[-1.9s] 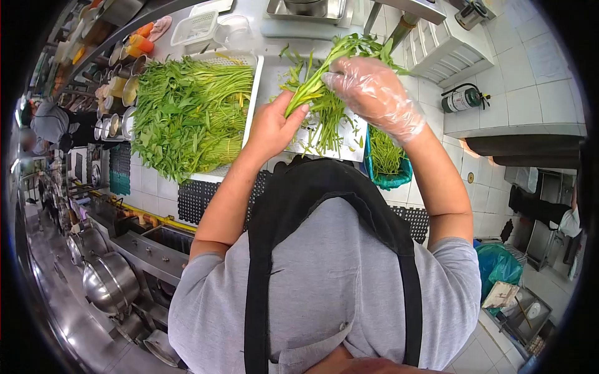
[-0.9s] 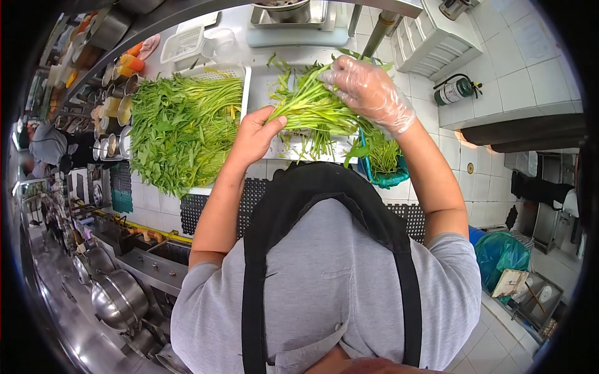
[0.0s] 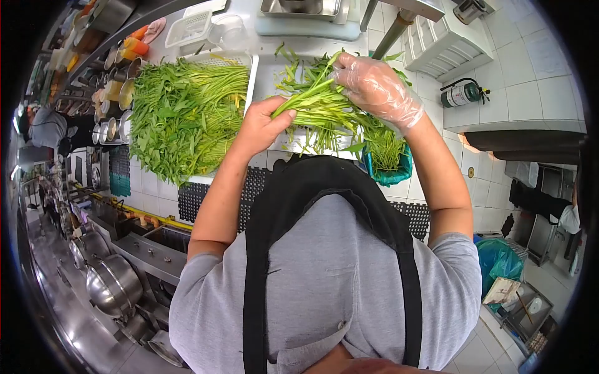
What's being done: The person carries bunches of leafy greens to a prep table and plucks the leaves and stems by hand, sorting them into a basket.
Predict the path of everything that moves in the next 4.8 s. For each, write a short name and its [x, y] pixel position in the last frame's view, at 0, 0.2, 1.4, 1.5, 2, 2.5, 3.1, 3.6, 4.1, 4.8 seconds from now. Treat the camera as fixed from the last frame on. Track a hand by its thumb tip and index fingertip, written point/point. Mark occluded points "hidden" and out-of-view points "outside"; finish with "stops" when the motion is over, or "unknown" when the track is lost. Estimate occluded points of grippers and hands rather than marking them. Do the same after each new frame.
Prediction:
bunch of water spinach stalks: [318, 103] [317, 103] [303, 92] [303, 93] [307, 92] [282, 89] [286, 91] [278, 81] [284, 83] [289, 87]
handful of leafy green sprigs: hidden hidden hidden hidden hidden [364, 83] [361, 87] [372, 81] [361, 82] [354, 71]
left hand: [293, 112]/[293, 113] [294, 112]/[296, 107] [284, 109]/[283, 108] [283, 109]/[284, 107] [291, 112]/[289, 111] [267, 105]/[264, 103] [269, 107]/[269, 105] [259, 99]/[255, 102] [266, 99]/[265, 107] [271, 101]/[270, 109]
right hand: [352, 90]/[338, 77] [344, 97]/[335, 84] [335, 97]/[329, 84] [333, 99]/[325, 86] [331, 103]/[327, 91] [373, 66]/[372, 60] [353, 69]/[348, 65] [365, 61]/[361, 57] [343, 81]/[345, 66] [330, 105]/[321, 91]

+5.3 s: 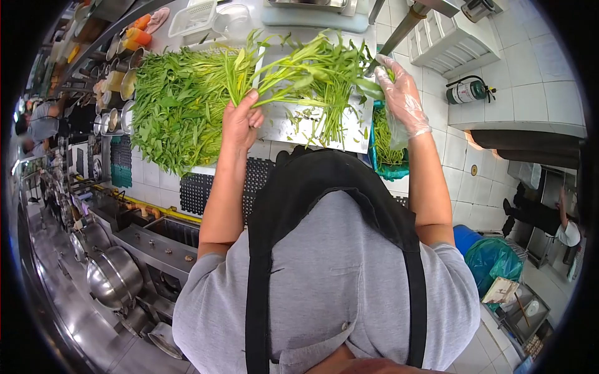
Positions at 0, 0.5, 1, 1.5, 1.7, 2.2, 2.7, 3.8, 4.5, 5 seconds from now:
bunch of water spinach stalks: [281, 77] [284, 74] [296, 77] [282, 83] [291, 83] [296, 86] [294, 79] [333, 85] [316, 70] [320, 83]
handful of leafy green sprigs: [370, 75] [358, 65] [362, 67] [373, 85] [384, 87] [409, 95] [432, 103] [442, 162] [381, 119] [383, 60]
left hand: [254, 91]/[254, 95] [275, 87]/[271, 92] [285, 93]/[283, 94] [266, 94]/[261, 99] [277, 95]/[270, 101] [286, 100]/[277, 108] [282, 86]/[277, 94] [408, 143]/[395, 140] [304, 98]/[296, 87] [305, 89]/[295, 91]
right hand: [378, 68]/[380, 57] [349, 87]/[339, 73] [347, 101]/[336, 86] [377, 82]/[373, 75] [350, 91]/[346, 77] [356, 86]/[357, 78] [387, 101]/[383, 85] [455, 133]/[450, 133] [376, 93]/[376, 91] [341, 75]/[327, 64]

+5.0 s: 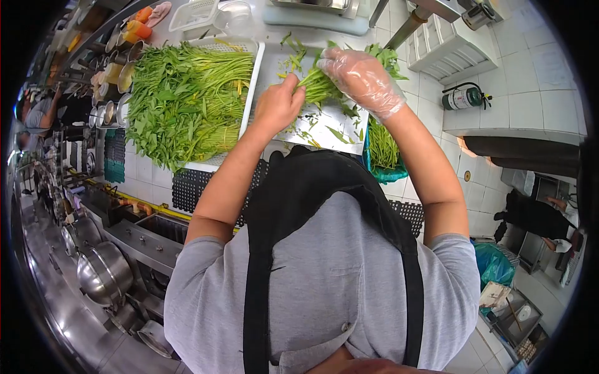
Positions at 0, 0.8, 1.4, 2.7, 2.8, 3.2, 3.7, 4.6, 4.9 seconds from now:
bunch of water spinach stalks: [318, 82] [316, 70] [311, 69] [293, 61] [295, 61] [302, 62] [300, 66] [300, 64] [284, 62]
handful of leafy green sprigs: [382, 62] [367, 80] [398, 65] [385, 69] [385, 69] [380, 69] [361, 86] [349, 99] [361, 109]
left hand: [304, 87]/[293, 89] [293, 87]/[286, 88] [290, 85]/[277, 87] [284, 82]/[280, 76] [286, 83]/[282, 76] [290, 77]/[293, 83] [287, 84]/[285, 85] [294, 87]/[290, 84] [279, 79]/[275, 84]
right hand: [339, 74]/[327, 64] [357, 61]/[360, 50] [349, 58]/[348, 49] [333, 65]/[327, 55] [335, 67]/[325, 55] [336, 74]/[331, 68] [373, 53]/[372, 53] [338, 80]/[340, 77] [358, 77]/[357, 70]

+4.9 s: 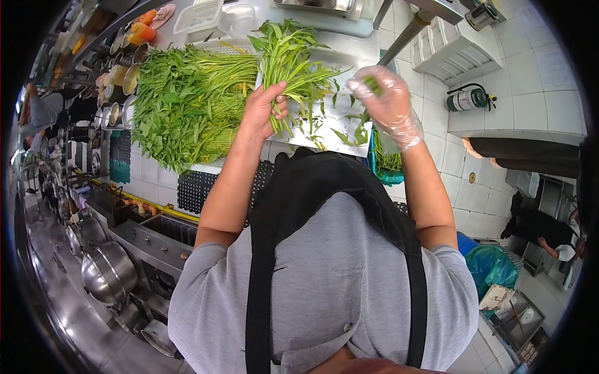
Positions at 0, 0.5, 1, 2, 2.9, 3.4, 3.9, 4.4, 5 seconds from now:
bunch of water spinach stalks: [288, 65] [302, 73] [304, 64] [307, 72] [315, 76] [329, 75] [327, 81] [308, 69] [326, 66]
handful of leafy green sprigs: [365, 112] [377, 90] [368, 101] [355, 100] [367, 97] [369, 119] [361, 135] [393, 114] [393, 107]
left hand: [284, 82]/[280, 87] [301, 87]/[297, 90] [298, 83]/[296, 85] [304, 91]/[297, 94] [307, 94]/[302, 96] [313, 100]/[313, 95] [312, 103]/[314, 97] [295, 79]/[294, 82] [319, 87]/[317, 90]
right hand: [363, 80]/[361, 73] [330, 99]/[327, 92] [380, 69]/[377, 67] [359, 77]/[356, 69] [380, 73]/[382, 70] [343, 98]/[343, 91] [336, 109]/[330, 106] [400, 82]/[396, 82] [346, 97]/[349, 93]

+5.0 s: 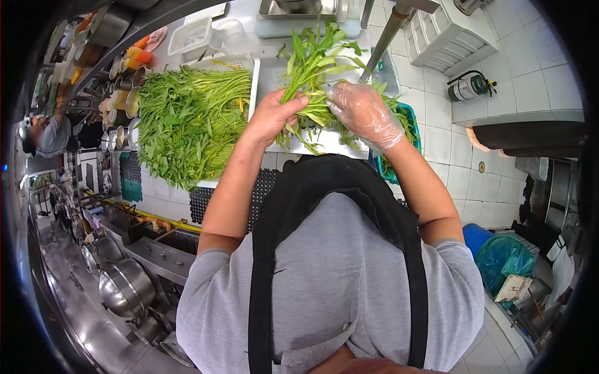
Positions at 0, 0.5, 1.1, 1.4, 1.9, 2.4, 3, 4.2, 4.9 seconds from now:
bunch of water spinach stalks: [311, 75] [306, 70] [313, 68] [305, 72] [312, 77] [299, 77] [300, 81] [412, 94] [434, 102]
handful of leafy green sprigs: [382, 108] [405, 120] [439, 66] [400, 63] [394, 85] [382, 107] [378, 111] [474, 172] [489, 159]
left hand: [307, 97]/[305, 100] [295, 87]/[294, 87] [303, 90]/[297, 77] [303, 98]/[300, 82] [310, 99]/[308, 88] [284, 83]/[283, 79] [289, 88]/[289, 81] [415, 115]/[411, 116] [433, 119]/[430, 120]
right hand: [333, 103]/[337, 100] [422, 81]/[417, 80] [372, 70]/[365, 59] [345, 88]/[337, 78] [342, 95]/[341, 85] [397, 67]/[390, 62] [389, 51]/[381, 46] [496, 139]/[495, 138] [465, 130]/[465, 128]

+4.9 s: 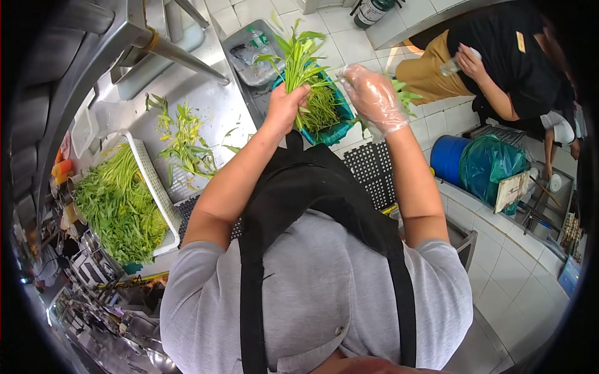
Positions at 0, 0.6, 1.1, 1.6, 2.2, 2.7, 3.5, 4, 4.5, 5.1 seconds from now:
handful of leafy green sprigs: [397, 101] [368, 120] [336, 138] [261, 165] [239, 186] [186, 208] [77, 250] [104, 251] [102, 247] [104, 239]
left hand: [307, 86]/[303, 89] [319, 84]/[317, 87] [343, 92]/[341, 66] [268, 147]/[240, 95] [249, 173]/[226, 135] [189, 198]/[189, 174] [79, 242]/[69, 240] [114, 248]/[101, 239] [115, 255]/[102, 239] [115, 252]/[110, 243]
right hand: [345, 82]/[345, 78] [375, 84]/[372, 85] [332, 110]/[327, 104] [220, 135]/[216, 135] [197, 163]/[186, 162] [150, 188]/[140, 180] [156, 199]/[156, 183] [154, 206]/[157, 194] [159, 210]/[162, 198] [163, 206]/[167, 197]

